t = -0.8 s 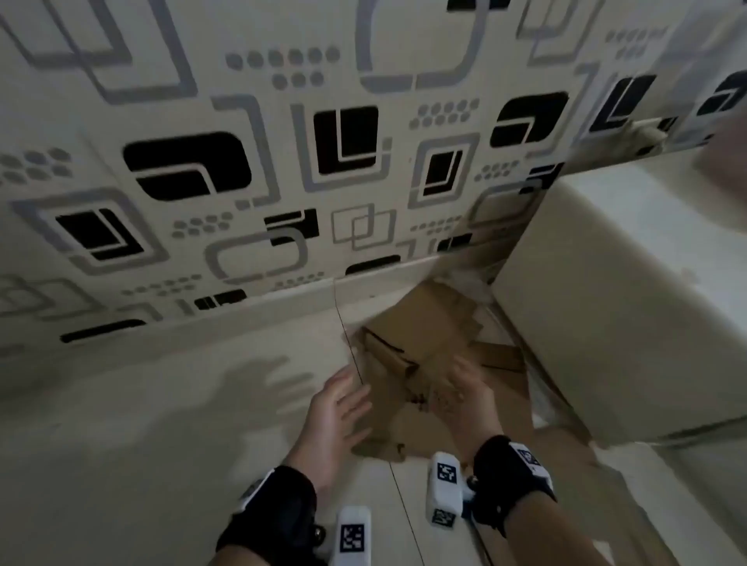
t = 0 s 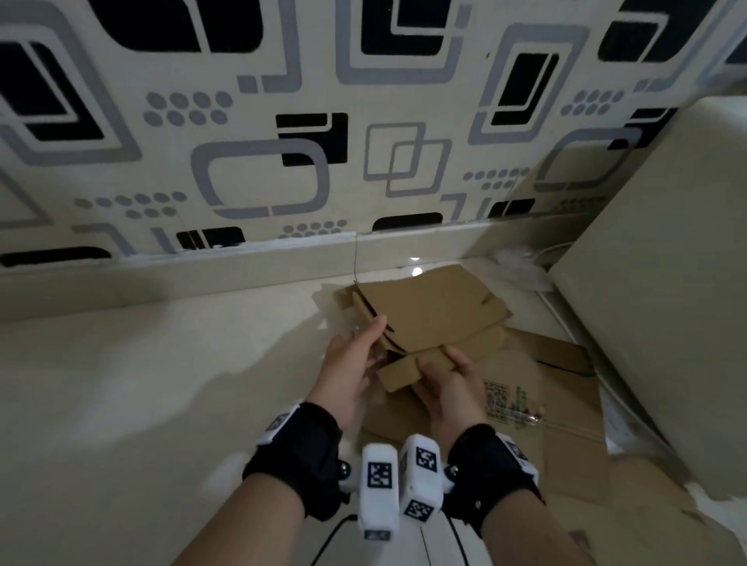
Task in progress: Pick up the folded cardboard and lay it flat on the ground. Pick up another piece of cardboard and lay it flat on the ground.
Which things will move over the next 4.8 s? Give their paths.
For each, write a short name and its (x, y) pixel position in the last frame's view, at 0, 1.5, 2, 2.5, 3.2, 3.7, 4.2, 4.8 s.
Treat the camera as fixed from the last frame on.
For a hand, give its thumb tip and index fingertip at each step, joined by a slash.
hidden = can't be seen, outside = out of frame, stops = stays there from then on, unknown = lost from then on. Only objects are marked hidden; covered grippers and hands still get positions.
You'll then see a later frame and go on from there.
small plain folded cardboard: (430, 315) (229, 342) (239, 338) (220, 342) (220, 342) (220, 342) (220, 342) hidden
flattened cardboard box with QR code: (511, 406) (511, 406) (511, 406) (471, 394) (474, 396) (465, 366) (388, 326) (292, 337)
left hand: (389, 317)/(379, 326) (157, 370)/(128, 331) (208, 375)/(205, 289) (406, 392)/(390, 343) (410, 388)/(398, 376) (392, 363)/(384, 334) (292, 344)/(288, 318) (153, 358)/(156, 340)
right hand: (420, 365)/(437, 347) (272, 391)/(280, 383) (327, 360)/(336, 344) (531, 375)/(550, 360) (568, 439)/(596, 433) (570, 423)/(564, 412) (494, 348)/(515, 325) (388, 339)/(408, 314)

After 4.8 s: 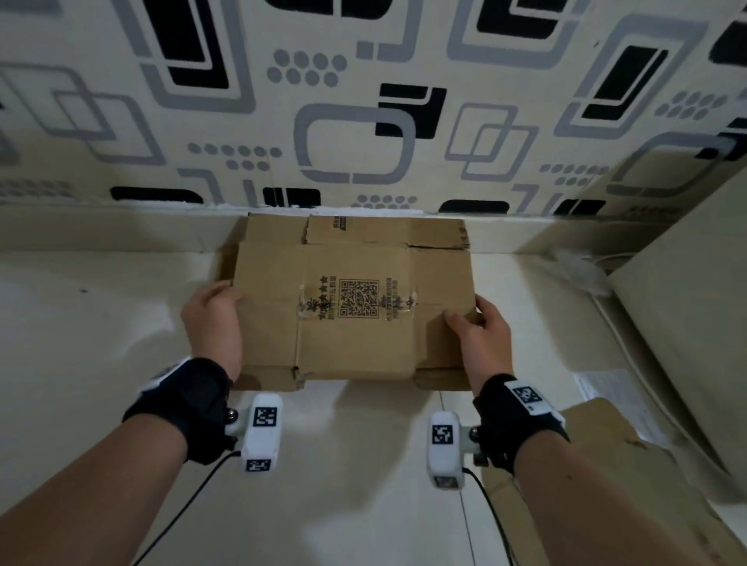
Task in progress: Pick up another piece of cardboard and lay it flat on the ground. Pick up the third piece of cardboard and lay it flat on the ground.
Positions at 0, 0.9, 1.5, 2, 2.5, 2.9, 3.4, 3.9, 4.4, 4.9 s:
flattened cardboard box with QR code: (354, 300) (305, 313) (290, 305) stops
flattened cardboard with white shipping label: (613, 496) (613, 496) (613, 496) (613, 496) (681, 546) (710, 495) (677, 379) (451, 315) (297, 315) (297, 329)
left hand: (238, 295)/(240, 280) (200, 307)/(200, 313) (332, 299)/(339, 277) (576, 424)/(554, 395) (567, 472)/(545, 405) (551, 377)/(507, 358) (489, 314)/(499, 334) (354, 290)/(371, 289) (212, 301)/(203, 321) (225, 303)/(193, 342)
right hand: (452, 311)/(470, 292) (399, 330)/(396, 297) (463, 331)/(480, 295) (636, 442)/(655, 419) (638, 497)/(698, 499) (692, 460)/(708, 461) (681, 401)/(680, 401) (519, 347)/(519, 318) (392, 317)/(401, 290) (378, 317)/(378, 302)

